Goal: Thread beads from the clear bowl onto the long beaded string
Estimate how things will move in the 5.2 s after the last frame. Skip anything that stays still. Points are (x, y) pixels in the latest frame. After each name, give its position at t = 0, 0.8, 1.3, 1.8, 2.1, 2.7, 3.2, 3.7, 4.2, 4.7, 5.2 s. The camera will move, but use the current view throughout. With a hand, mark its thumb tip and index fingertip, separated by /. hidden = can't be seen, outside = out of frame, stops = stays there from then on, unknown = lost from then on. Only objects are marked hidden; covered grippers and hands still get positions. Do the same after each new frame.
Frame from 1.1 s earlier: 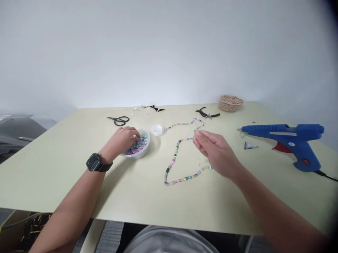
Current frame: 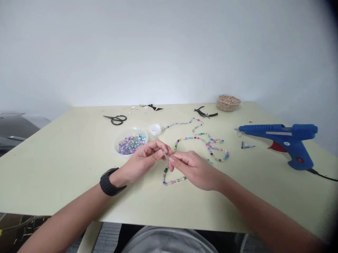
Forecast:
left hand: (164, 151)/(168, 154) (165, 149)/(167, 148) (166, 154)/(167, 153) (167, 155)/(167, 154) (167, 155)/(168, 154) (169, 157)/(169, 155) (169, 159)/(166, 160) (167, 157)/(168, 160) (171, 157)/(172, 160) (171, 156)/(171, 158) (154, 143)/(159, 139)
right hand: (170, 158)/(173, 172) (177, 150)/(180, 163) (176, 155)/(186, 166) (175, 156)/(185, 166) (174, 156)/(185, 167) (173, 158)/(183, 168) (169, 157)/(170, 168) (166, 163)/(172, 169) (172, 161)/(179, 170) (181, 162)/(187, 172) (205, 125)/(205, 142)

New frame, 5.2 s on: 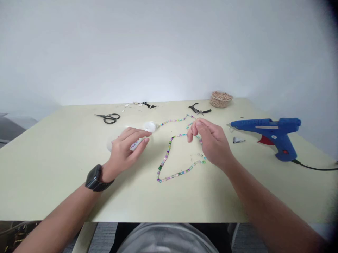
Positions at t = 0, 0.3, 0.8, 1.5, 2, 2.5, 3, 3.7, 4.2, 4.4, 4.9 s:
left hand: (146, 141)/(152, 137) (124, 125)/(127, 123) (126, 128)/(126, 129) (126, 134)/(132, 135) (126, 136)/(131, 139) (127, 133)/(130, 134) (145, 136)/(144, 135) (160, 152)/(159, 149) (130, 133)/(131, 135) (132, 133)/(132, 133) (166, 161)/(159, 168)
right hand: (197, 121)/(196, 137) (214, 111)/(198, 121) (212, 112)/(195, 114) (198, 119)/(190, 126) (196, 119)/(192, 132) (195, 119)/(187, 127) (190, 124)/(188, 139) (169, 152)/(182, 162) (171, 153)/(184, 160) (171, 155)/(184, 163) (167, 166)/(181, 171)

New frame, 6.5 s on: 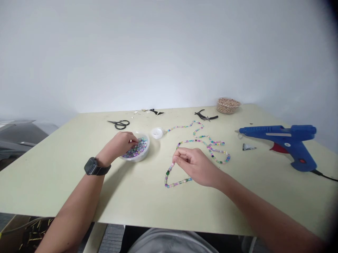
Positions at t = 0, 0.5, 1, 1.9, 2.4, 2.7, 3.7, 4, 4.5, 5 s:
small yellowish bead: hidden (160, 148) (166, 153) (168, 157) (168, 157) (169, 158) (171, 161) (170, 162) hidden hidden
left hand: (134, 142)/(139, 145) (159, 147)/(160, 146) (167, 155)/(166, 153) (169, 158)/(167, 156) (169, 158)/(167, 156) (169, 159)/(167, 157) (173, 164)/(168, 161) (172, 163)/(169, 165) (171, 160)/(171, 163) (162, 149)/(165, 153)
right hand: (175, 159)/(177, 167) (177, 155)/(181, 163) (176, 159)/(179, 166) (176, 163)/(180, 169) (176, 163)/(180, 169) (176, 162)/(180, 169) (173, 165)/(179, 171) (174, 165)/(174, 172) (171, 165)/(183, 172) (202, 131)/(199, 141)

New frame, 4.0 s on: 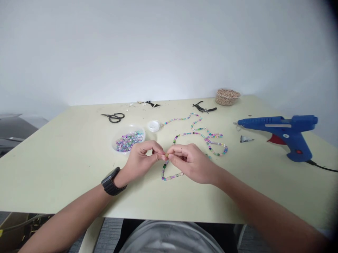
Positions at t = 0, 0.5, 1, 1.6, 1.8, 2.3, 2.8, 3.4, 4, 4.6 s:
left hand: (168, 157)/(165, 159) (167, 154)/(167, 157) (157, 142)/(160, 146) (125, 123)/(127, 124) (126, 128)/(127, 129) (128, 132)/(131, 134) (124, 132)/(130, 133) (132, 135)/(137, 137) stops
right hand: (170, 158)/(171, 166) (167, 159)/(180, 166) (200, 122)/(197, 133) (272, 91)/(251, 106) (299, 83)/(272, 103) (248, 98)/(231, 112) (201, 122)/(191, 129) (179, 137)/(174, 144) stops

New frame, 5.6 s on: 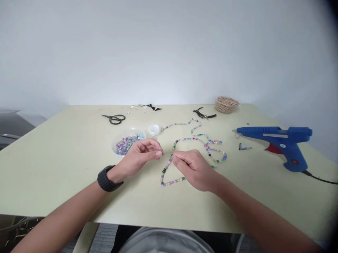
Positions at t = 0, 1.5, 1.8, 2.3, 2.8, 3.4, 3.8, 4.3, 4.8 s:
small blue bead: (162, 153) (165, 159) (165, 160) (166, 160) (167, 161) (167, 162) (168, 161) (170, 160) hidden
left hand: (162, 154)/(160, 152) (167, 162)/(165, 160) (167, 162)/(164, 160) (168, 163)/(165, 161) (169, 164)/(166, 161) (169, 165)/(166, 163) (168, 164)/(168, 160) (167, 158)/(169, 160) (161, 147)/(163, 148)
right hand: (175, 160)/(187, 168) (171, 166)/(183, 173) (171, 167)/(183, 173) (170, 167)/(183, 174) (168, 165)/(176, 177) (167, 164)/(170, 179) (168, 161)/(171, 177) (164, 164)/(171, 169) (204, 127)/(193, 138)

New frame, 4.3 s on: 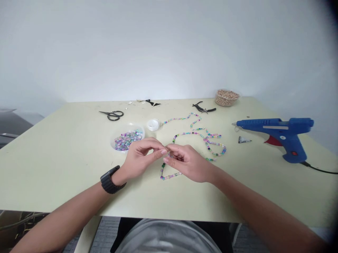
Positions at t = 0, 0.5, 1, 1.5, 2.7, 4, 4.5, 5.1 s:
left hand: (166, 152)/(167, 154) (160, 141)/(162, 142) (176, 178)/(177, 169) (168, 187)/(172, 171) (169, 161)/(164, 163) (164, 154)/(163, 158) (126, 135)/(131, 136) (123, 137)/(132, 139)
right hand: (163, 158)/(171, 163) (202, 120)/(192, 132) (256, 98)/(231, 106) unknown

